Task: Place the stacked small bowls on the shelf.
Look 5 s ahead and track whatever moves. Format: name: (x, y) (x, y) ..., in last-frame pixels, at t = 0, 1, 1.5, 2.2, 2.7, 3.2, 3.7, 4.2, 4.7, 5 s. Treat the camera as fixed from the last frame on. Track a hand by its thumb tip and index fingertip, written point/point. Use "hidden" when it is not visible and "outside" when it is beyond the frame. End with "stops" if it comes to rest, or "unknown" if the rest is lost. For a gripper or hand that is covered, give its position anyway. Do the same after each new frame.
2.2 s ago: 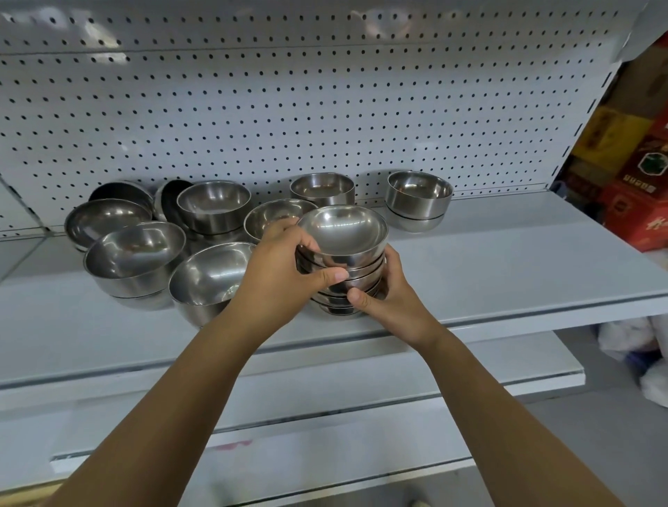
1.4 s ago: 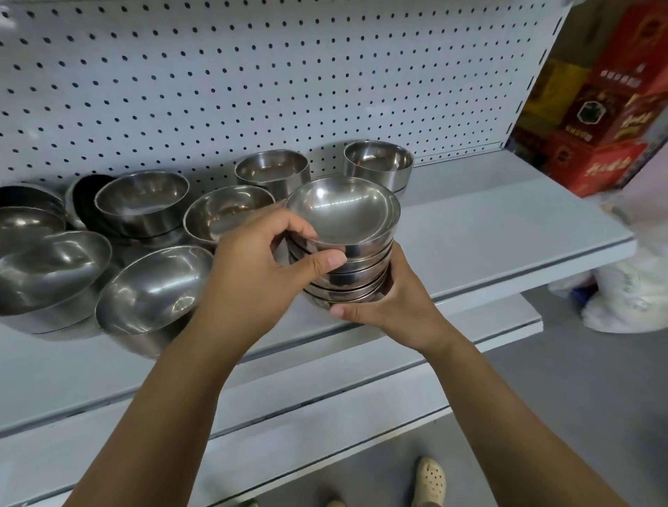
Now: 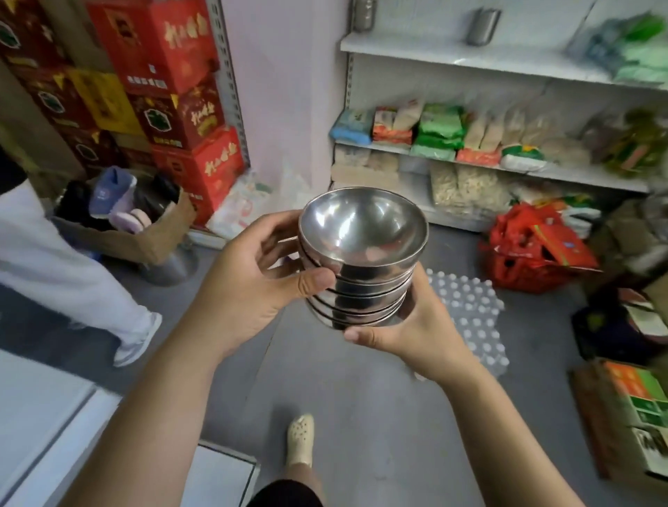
stack of small steel bowls: (360, 258) (423, 73) (449, 36) (444, 3) (433, 0) (426, 8) (416, 12) (404, 12) (398, 12) (398, 11)
left hand: (326, 280)/(313, 216) (408, 90)/(410, 73) (442, 47)/(433, 37) (435, 11)/(433, 2) (427, 6)/(416, 2) (417, 14)/(410, 10) (407, 18)/(402, 13) (386, 33)/(373, 37) (383, 35)/(372, 41) (380, 34)/(372, 40)
right hand: (347, 332)/(380, 255) (408, 132)/(431, 110) (437, 88)/(451, 68) (432, 45)/(445, 29) (423, 32)/(431, 22) (417, 37)/(420, 24) (407, 42)/(407, 32) (396, 33)/(401, 29) (390, 30)/(399, 28) (390, 30)/(398, 27)

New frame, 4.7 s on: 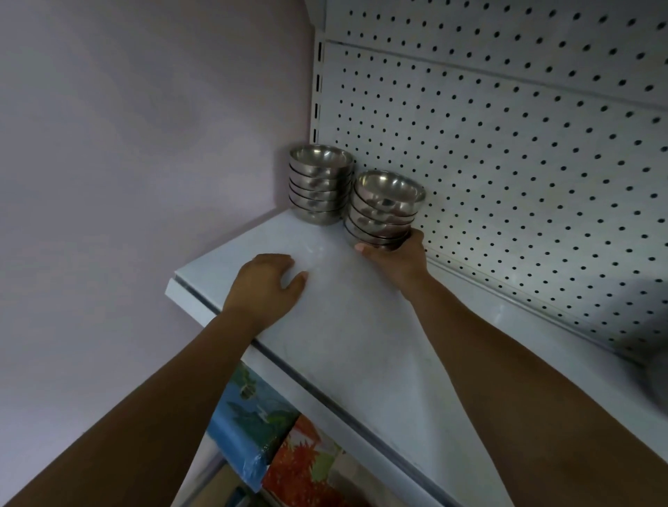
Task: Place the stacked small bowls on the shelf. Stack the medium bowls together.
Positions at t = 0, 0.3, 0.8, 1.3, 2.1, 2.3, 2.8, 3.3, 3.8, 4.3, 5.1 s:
left hand: (304, 274)/(289, 265) (298, 268)/(285, 266) (304, 274)/(288, 270) (261, 404)/(244, 367) unknown
right hand: (357, 245)/(400, 230) (358, 243)/(400, 225) (371, 273)/(404, 248) (323, 392)/(330, 345) outside unknown

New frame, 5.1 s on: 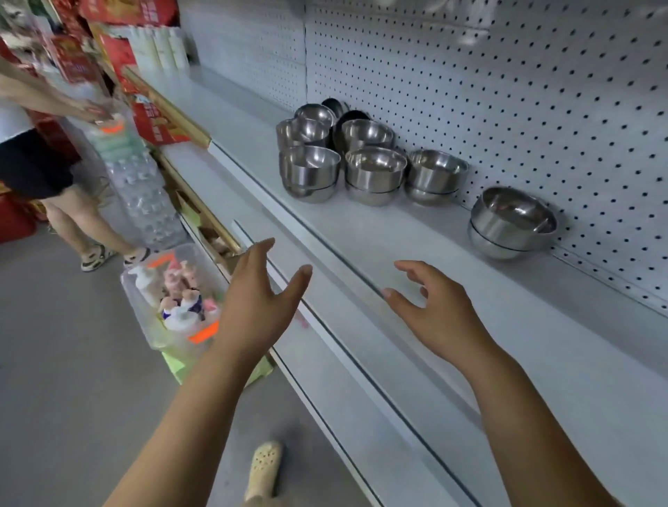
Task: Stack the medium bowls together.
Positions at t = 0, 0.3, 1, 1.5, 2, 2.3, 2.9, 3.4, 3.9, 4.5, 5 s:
medium steel bowl: (310, 169) (310, 169) (307, 162) (314, 170) (350, 216) (349, 209) (350, 209) (348, 208) (336, 227) stops
medium steel bowl: (375, 169) (375, 169) (375, 169) (375, 169) (375, 169) (375, 169) (374, 168) (380, 148) (357, 196) stops
left hand: (309, 264)/(273, 237) (299, 192)/(278, 169) (303, 179)/(287, 155) (295, 187)/(285, 166) (324, 225)/(330, 199) (326, 226)/(330, 193) (326, 220)/(336, 183) (325, 219)/(334, 178) (327, 211)/(334, 172) (327, 212)/(336, 175) (322, 207)/(335, 174)
right hand: (388, 289)/(396, 261) (377, 238)/(389, 219) (358, 178)/(385, 162) (392, 167)/(390, 161) (400, 168)/(395, 177) (376, 167)/(388, 180) (360, 172)/(377, 172) (372, 160)/(381, 162) (351, 203)/(368, 202) (406, 175)/(430, 169) (415, 168)/(438, 174)

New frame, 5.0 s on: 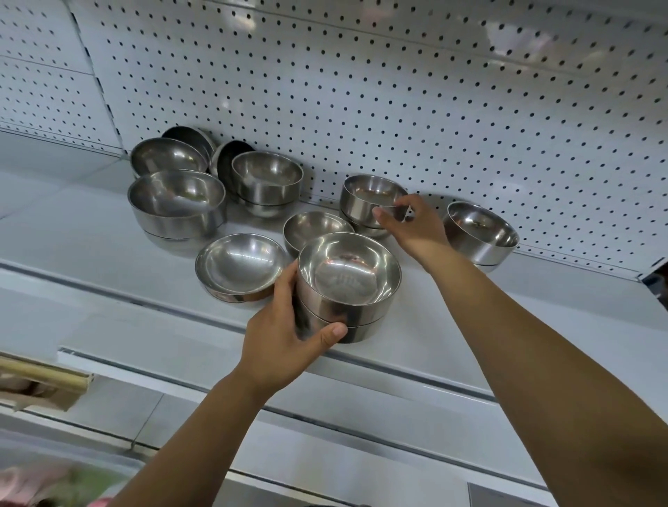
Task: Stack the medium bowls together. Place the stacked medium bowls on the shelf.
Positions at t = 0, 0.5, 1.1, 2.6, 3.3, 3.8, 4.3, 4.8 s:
medium steel bowl: (343, 325) (343, 324) (338, 327) (367, 336) outside hidden hidden hidden
medium steel bowl: (348, 278) (348, 278) (344, 295) (376, 316) outside hidden hidden hidden
medium steel bowl: (374, 201) (371, 187) (364, 234) (398, 265) outside hidden hidden hidden
left hand: (344, 326)/(305, 257) (344, 324)/(303, 255) (344, 322)/(306, 254) (359, 256)/(346, 219) outside unknown
right hand: (375, 210)/(391, 207) (381, 199)/(398, 199) (394, 268)/(413, 248) (352, 358)/(399, 289) outside outside unknown

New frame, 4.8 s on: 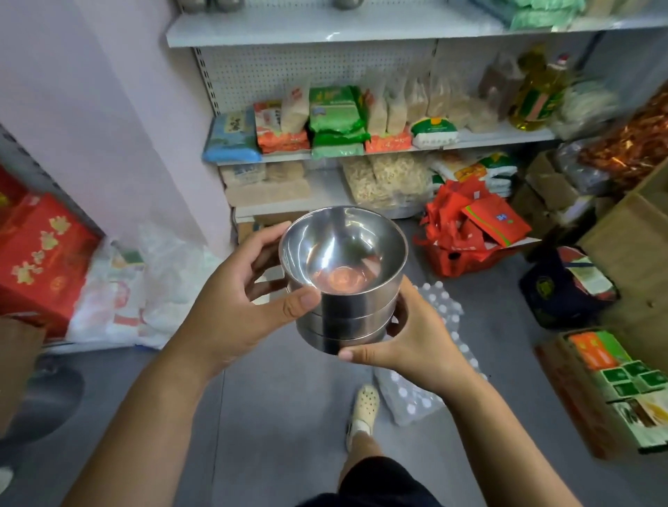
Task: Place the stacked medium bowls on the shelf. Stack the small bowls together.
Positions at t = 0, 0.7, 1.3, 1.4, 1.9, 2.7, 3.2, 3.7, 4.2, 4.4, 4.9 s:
medium steel bowl: (342, 339) (345, 123) (308, 44) (316, 36) outside (390, 3) outside outside stops
medium steel bowl: (343, 319) (343, 102) (307, 25) (316, 18) outside outside outside outside stops
medium steel bowl: (343, 261) (338, 72) (310, 1) outside outside outside outside stops
left hand: (318, 296)/(298, 228) (334, 87)/(315, 57) outside outside outside outside outside outside outside outside (347, 29)/(336, 29)
right hand: (344, 358)/(365, 273) (344, 138)/(353, 94) (308, 64)/(325, 37) (314, 50)/(335, 29) (358, 13)/outside (384, 9)/outside (379, 3)/outside outside (381, 2)/outside (388, 4)/outside (364, 27)/(364, 17)

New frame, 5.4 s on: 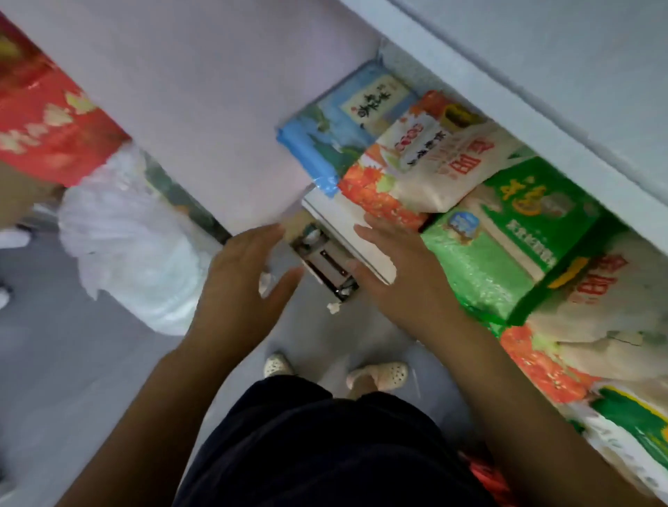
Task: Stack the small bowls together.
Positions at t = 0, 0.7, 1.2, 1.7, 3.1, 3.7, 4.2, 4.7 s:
left hand: (298, 273)/(282, 231) outside outside outside unknown
right hand: (352, 263)/(357, 232) outside outside outside unknown

